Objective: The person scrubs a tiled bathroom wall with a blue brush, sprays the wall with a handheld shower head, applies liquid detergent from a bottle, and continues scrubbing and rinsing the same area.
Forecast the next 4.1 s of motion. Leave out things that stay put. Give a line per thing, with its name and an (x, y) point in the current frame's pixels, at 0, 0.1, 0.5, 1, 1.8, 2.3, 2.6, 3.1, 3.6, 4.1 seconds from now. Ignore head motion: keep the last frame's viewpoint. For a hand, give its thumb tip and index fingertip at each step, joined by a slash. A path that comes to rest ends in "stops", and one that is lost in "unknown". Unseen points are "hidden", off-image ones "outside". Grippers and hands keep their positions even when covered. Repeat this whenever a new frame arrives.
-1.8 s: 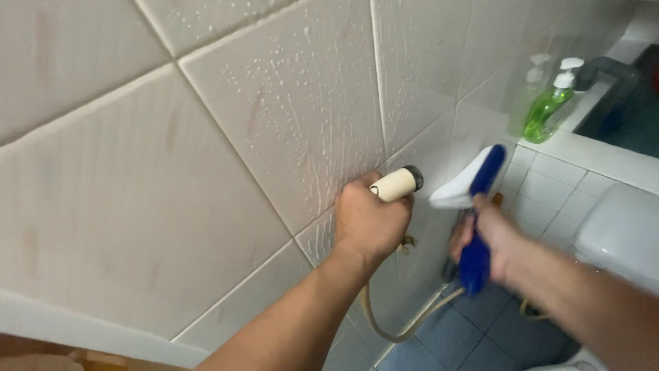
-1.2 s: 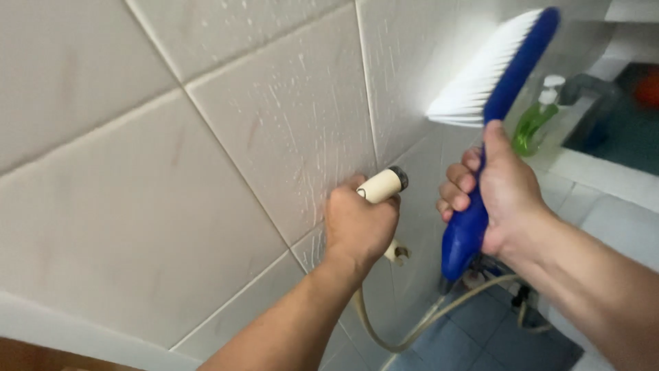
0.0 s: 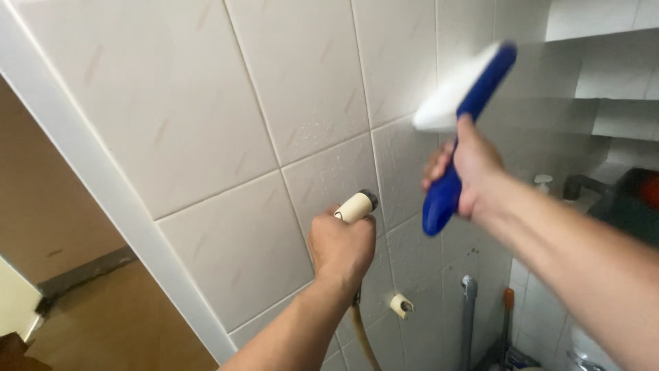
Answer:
blue brush with white bristles: (464, 115) (464, 107) (445, 188) (439, 234) (465, 156) (471, 221) (492, 83) (509, 268) (495, 307) (501, 195)
cream handheld spray head with hose: (353, 209) (353, 210) (338, 216) (327, 214) (356, 199) (368, 186) (367, 186) (373, 214) (381, 260) (387, 235)
left hand: (364, 218)/(356, 216) (362, 217)/(356, 216) (349, 225)/(343, 220) (336, 223)/(330, 220) (363, 205)/(359, 206) (376, 197)/(372, 196) (373, 195)/(371, 193) (381, 223)/(374, 221) (389, 268)/(385, 265) (393, 244)/(389, 244)
right hand: (466, 114)/(452, 149) (467, 105)/(450, 143) (441, 185)/(429, 210) (435, 226)/(420, 254) (463, 152)/(446, 176) (469, 218)/(462, 237) (494, 88)/(480, 122) (494, 279)/(503, 291) (503, 312)/(495, 330) (498, 205)/(485, 226)

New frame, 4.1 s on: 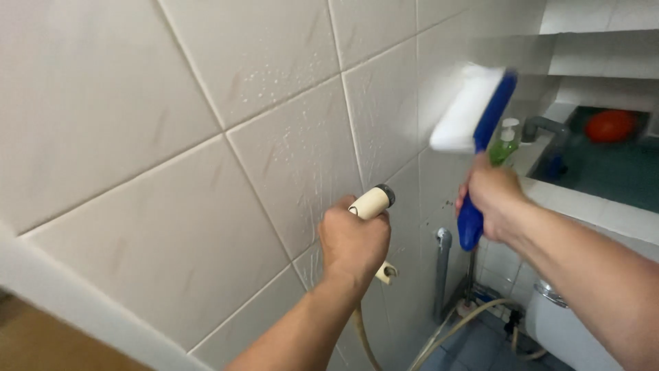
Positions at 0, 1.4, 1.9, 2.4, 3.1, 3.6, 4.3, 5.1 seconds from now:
blue brush with white bristles: (481, 144) (478, 126) (445, 198) (435, 207) (462, 155) (462, 164) (463, 159) (473, 118)
cream handheld spray head with hose: (369, 204) (374, 184) (369, 199) (367, 200) (367, 196) (378, 184) (365, 187) (357, 175)
left hand: (377, 213)/(371, 214) (385, 194)/(380, 193) (380, 203)/(375, 205) (378, 207)/(372, 207) (377, 200)/(372, 198) (387, 192)/(381, 190) (374, 197)/(367, 192) (367, 184)/(361, 184)
right hand: (478, 155)/(466, 179) (475, 134)/(461, 155) (444, 209)/(431, 235) (438, 207)/(427, 231) (456, 163)/(447, 178) (456, 168)/(449, 183) (457, 164)/(448, 181) (470, 122)/(461, 144)

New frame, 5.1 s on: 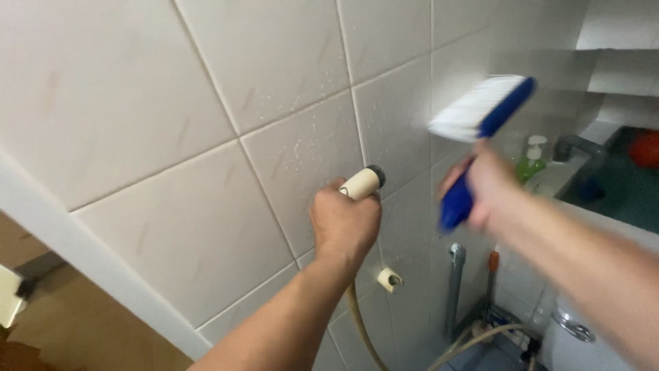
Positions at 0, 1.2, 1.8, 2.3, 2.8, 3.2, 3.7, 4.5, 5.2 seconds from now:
blue brush with white bristles: (483, 136) (452, 164) (443, 180) (491, 162) (486, 188) (492, 138) (496, 74) (476, 175) (467, 194)
cream handheld spray head with hose: (359, 184) (318, 206) (345, 201) (378, 189) (396, 182) (396, 183) (395, 183) (372, 190) (364, 193)
left hand: (367, 193)/(363, 193) (329, 217)/(324, 217) (354, 210)/(351, 210) (389, 199)/(387, 197) (403, 188)/(397, 188) (402, 190)/(398, 189) (402, 188)/(398, 188) (378, 198)/(378, 198) (370, 200)/(366, 198)
right hand: (480, 140)/(469, 161) (445, 176)/(430, 198) (439, 201)/(427, 226) (487, 164)/(472, 187) (483, 189)/(470, 207) (488, 142)/(473, 171) (496, 87)/(475, 120) (470, 176)/(461, 193) (458, 200)/(451, 213)

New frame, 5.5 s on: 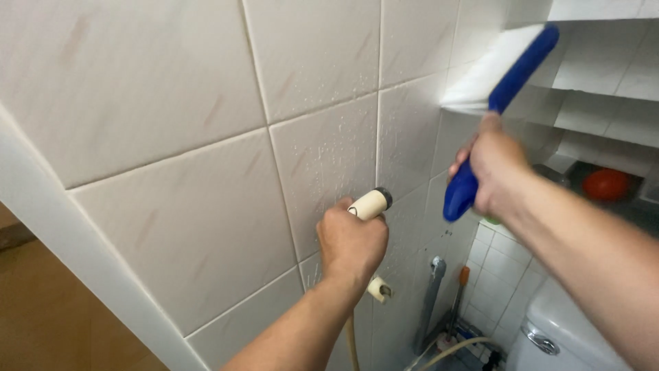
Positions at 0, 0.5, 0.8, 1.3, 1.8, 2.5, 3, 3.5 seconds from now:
blue brush with white bristles: (495, 108) (492, 124) (464, 206) (477, 163) (502, 89) (466, 167) (473, 107) (457, 142)
cream handheld spray head with hose: (368, 206) (374, 203) (373, 204) (376, 205) (371, 206) (371, 209) (366, 216) (354, 221)
left hand: (375, 218)/(374, 215) (380, 211)/(373, 207) (380, 216)/(373, 208) (384, 216)/(378, 211) (378, 216)/(372, 210) (376, 219)/(367, 215) (374, 229)/(367, 225) (361, 232)/(353, 228)
right hand: (492, 114)/(469, 142) (487, 125)/(470, 151) (456, 209)/(453, 223) (471, 165)/(456, 187) (499, 90)/(479, 121) (462, 170)/(441, 196) (467, 113)/(448, 144) (452, 144)/(429, 176)

